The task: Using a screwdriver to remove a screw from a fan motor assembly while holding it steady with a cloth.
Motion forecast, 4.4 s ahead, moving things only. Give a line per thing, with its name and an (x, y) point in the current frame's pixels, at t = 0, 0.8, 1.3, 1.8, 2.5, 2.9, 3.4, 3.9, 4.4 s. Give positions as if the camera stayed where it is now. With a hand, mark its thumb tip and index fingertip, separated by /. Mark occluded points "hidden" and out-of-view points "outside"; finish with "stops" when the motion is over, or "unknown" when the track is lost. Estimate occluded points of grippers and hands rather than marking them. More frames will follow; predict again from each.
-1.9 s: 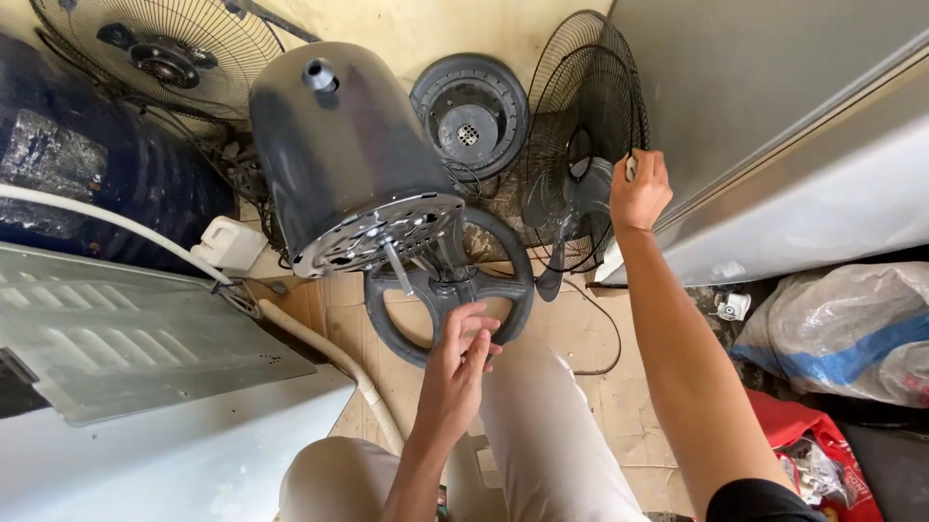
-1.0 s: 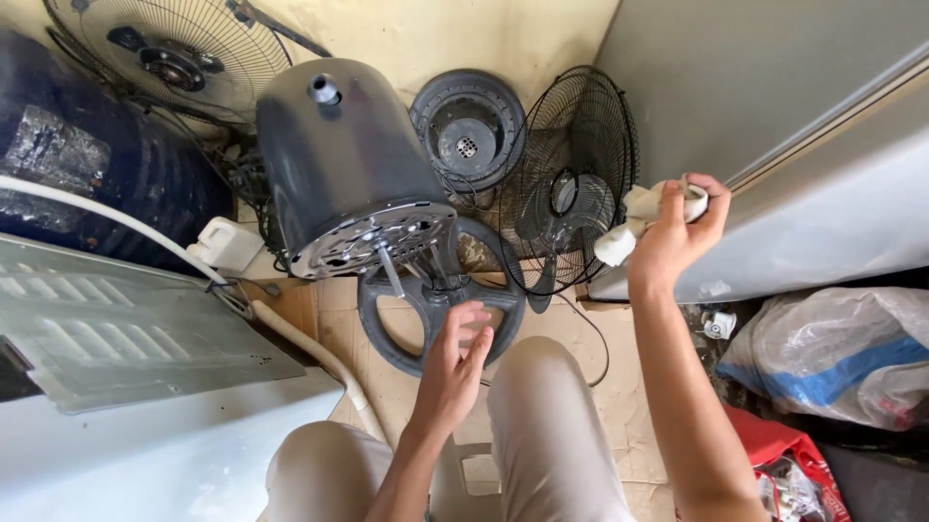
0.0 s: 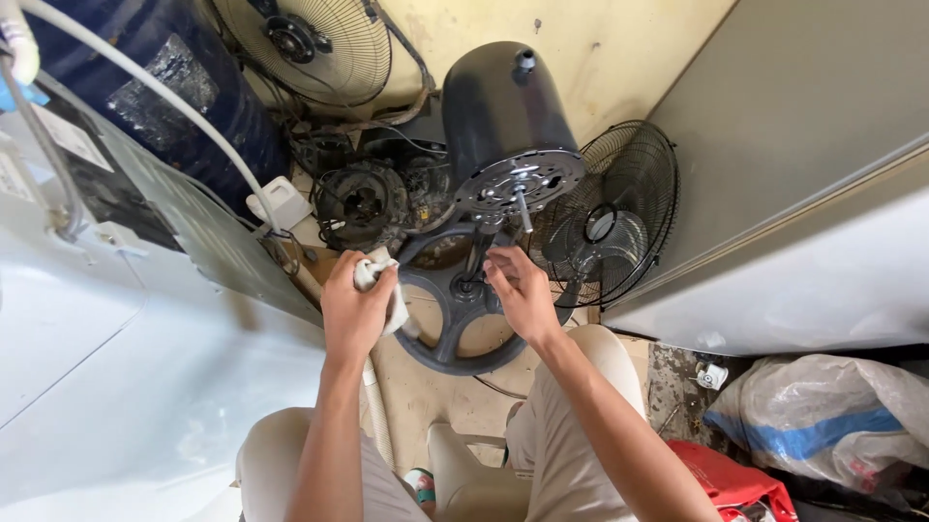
off-white cloth: (383, 287) (372, 343) hidden hidden (403, 261) (499, 306) (548, 357) (505, 300) (534, 283)
screwdriver with stars-and-stripes handle: hidden outside outside outside (424, 115) (529, 251) (588, 274) (590, 274) (570, 281)
left hand: (393, 270)/(382, 274) (328, 289)/(333, 270) (330, 283)/(330, 262) (351, 270)/(352, 252) (366, 249)/(377, 218) (474, 253)/(495, 247) (520, 276)/(539, 283) (503, 241)/(510, 244) (546, 211)/(517, 189)
right hand: (491, 263)/(491, 252) (334, 223)/(353, 231) (63, 148)/(68, 129) (62, 65)/(89, 67) (519, 127)/(503, 151) (593, 218)/(577, 236) (559, 275)/(584, 238) (587, 284)/(593, 244) (573, 281)/(560, 253)

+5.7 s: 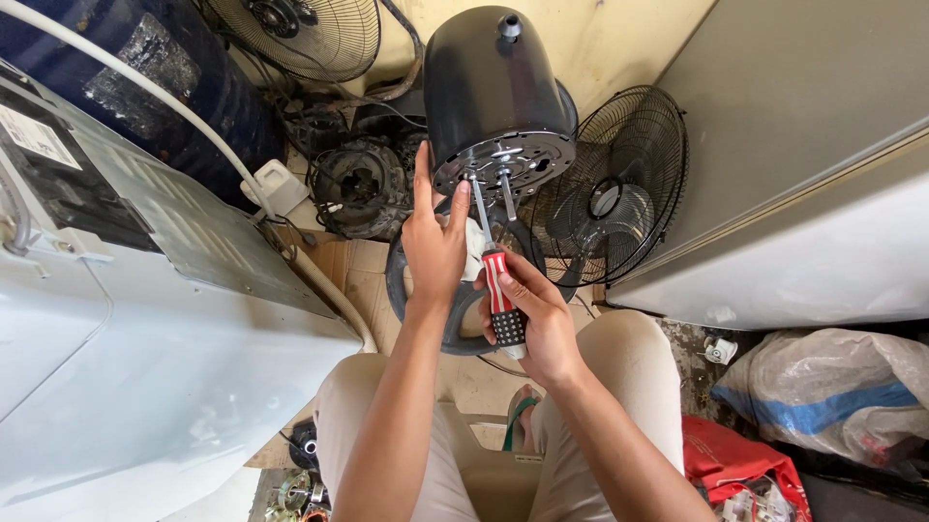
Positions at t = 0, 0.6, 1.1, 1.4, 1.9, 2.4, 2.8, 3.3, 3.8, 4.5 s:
off-white cloth: (473, 249) (472, 249) (473, 249) (473, 248) (474, 251) (473, 261) (476, 266) (477, 272) (464, 247) (461, 237)
left hand: (465, 183)/(420, 144) (466, 181)/(423, 140) (463, 183)/(423, 144) (463, 183)/(422, 145) (468, 183)/(426, 145) (468, 184)/(424, 149) (467, 186)/(422, 152) (475, 234)/(479, 236) (436, 220)/(448, 209) (443, 226)/(454, 216)
right hand: (508, 277)/(493, 246) (508, 279)/(494, 245) (514, 274)/(491, 251) (516, 275)/(493, 254) (517, 264)/(490, 256) (516, 258)/(491, 267) (494, 279)/(517, 260) (510, 298)/(501, 250) (506, 294)/(503, 249) (529, 287)/(490, 269)

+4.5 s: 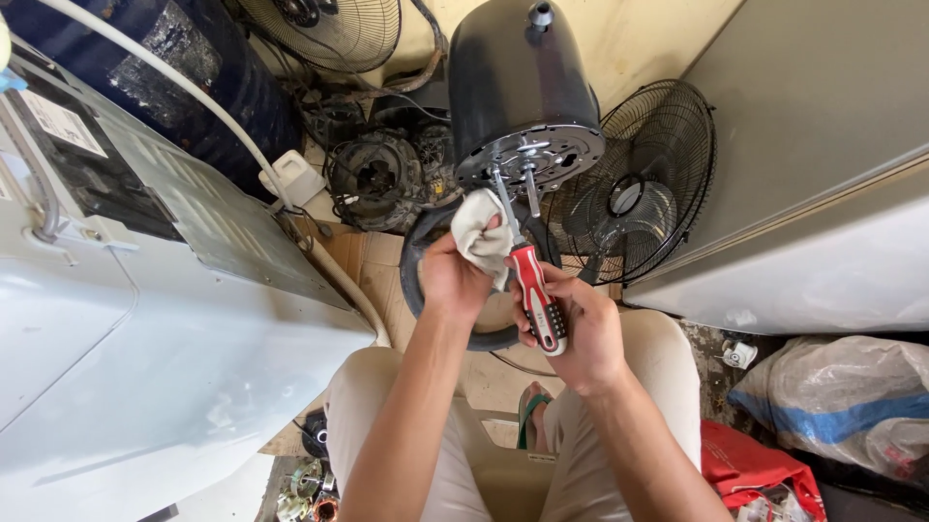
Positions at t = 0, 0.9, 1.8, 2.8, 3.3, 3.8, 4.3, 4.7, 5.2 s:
off-white cloth: (480, 235) (494, 227) (513, 223) (500, 220) (506, 205) (511, 213) (507, 211) (512, 206) (507, 203)
screwdriver with stars-and-stripes handle: (525, 264) (520, 265) (525, 264) (517, 260) (501, 261) (504, 262) (507, 264) (511, 259) (500, 263)
left hand: (463, 224)/(473, 214) (500, 226)/(487, 205) (492, 197)/(489, 216) (499, 195)/(496, 186) (493, 194)/(493, 184) (501, 206)/(499, 190) (498, 201)/(501, 191) (495, 196)/(501, 184) (492, 194)/(497, 185)
right hand: (552, 288)/(512, 268) (530, 291)/(520, 262) (528, 312)/(522, 278) (509, 308)/(534, 270) (517, 310)/(494, 297) (535, 309)/(502, 292) (489, 314)/(531, 284) (491, 314)/(521, 304) (522, 312)/(495, 306)

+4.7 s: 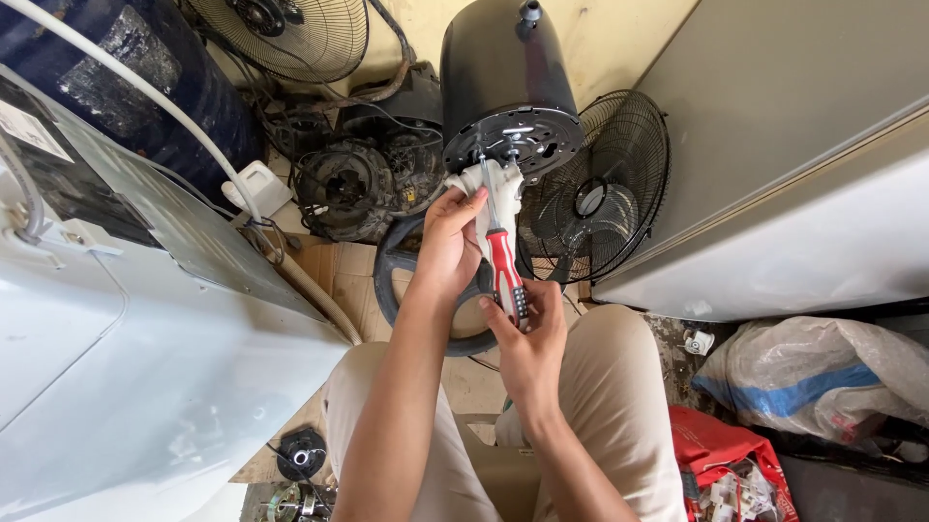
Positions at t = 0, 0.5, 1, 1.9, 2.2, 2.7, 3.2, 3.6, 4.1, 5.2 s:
off-white cloth: (496, 199) (492, 195) (492, 198) (491, 198) (488, 202) (491, 198) (493, 208) (488, 203) (485, 205) (449, 235)
screwdriver with stars-and-stripes handle: (499, 248) (490, 251) (491, 254) (490, 252) (508, 250) (498, 252) (485, 259) (507, 251) (512, 252) (557, 282)
left hand: (480, 189)/(484, 178) (478, 186)/(482, 179) (479, 193)/(478, 180) (477, 190)/(474, 178) (482, 185)/(481, 176) (476, 186)/(475, 178) (475, 190)/(476, 185) (468, 188)/(478, 181) (455, 174)/(464, 198) (443, 222)/(443, 221)
right hand: (483, 302)/(511, 291) (514, 297)/(487, 294) (521, 309)/(505, 285) (521, 294)/(488, 288) (505, 295)/(515, 278) (502, 296)/(507, 279) (527, 299)/(493, 292) (500, 306)/(531, 284) (510, 295)/(542, 286) (599, 293)/(600, 292)

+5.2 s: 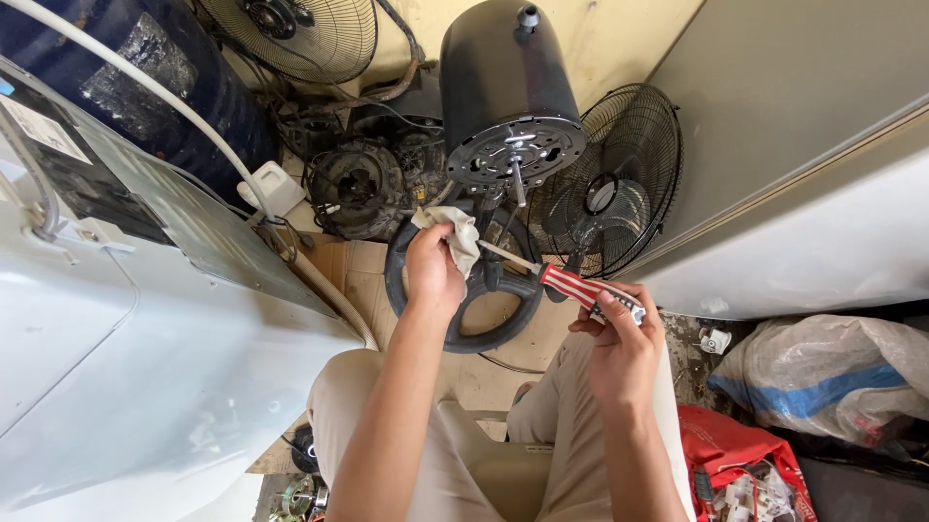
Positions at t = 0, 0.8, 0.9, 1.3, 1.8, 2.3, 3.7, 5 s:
off-white cloth: (456, 233) (466, 226) (465, 224) (481, 241) (485, 238) (481, 233) (484, 216) (489, 213)
screwdriver with stars-and-stripes handle: (563, 280) (502, 267) (494, 273) (489, 287) (514, 284) (525, 286) (491, 271) (497, 262)
left hand: (450, 220)/(450, 219) (452, 209)/(458, 211) (453, 207)/(459, 206) (453, 205)/(467, 212) (451, 213)/(471, 213) (451, 207)/(471, 214) (457, 192)/(459, 208) (462, 188)/(463, 210)
right hand: (605, 291)/(606, 289) (525, 304)/(518, 283) (522, 305)/(516, 281) (497, 320)/(484, 306) (529, 317)/(515, 302) (543, 320)/(527, 306) (501, 300)/(486, 294) (491, 306)/(512, 265)

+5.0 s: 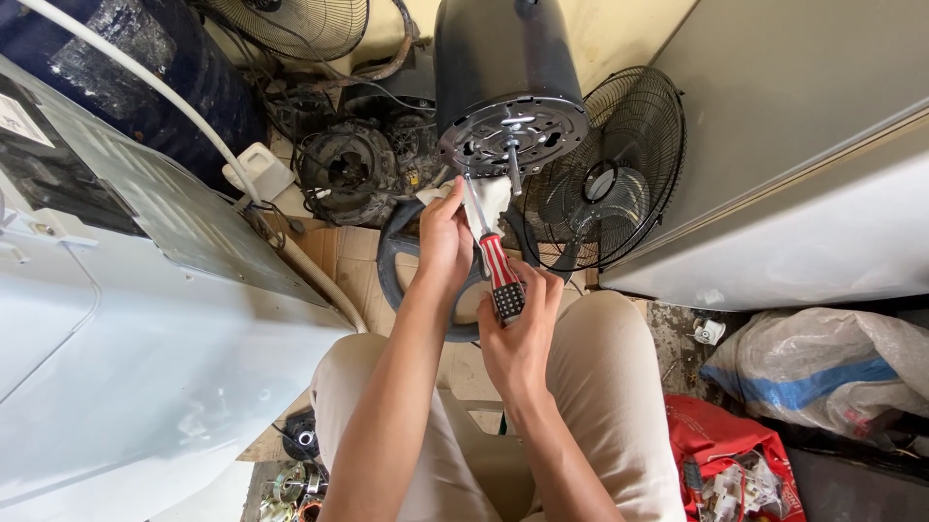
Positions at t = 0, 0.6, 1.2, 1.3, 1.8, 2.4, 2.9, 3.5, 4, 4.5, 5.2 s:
right hand: (487, 299)/(509, 256) (473, 312)/(508, 273) (489, 309)/(502, 270) (480, 303)/(510, 272) (475, 304)/(499, 271) (493, 300)/(492, 265) (472, 305)/(486, 272) (479, 297)/(491, 274) (470, 302)/(494, 275) (485, 300)/(500, 269) (494, 294)/(485, 272)

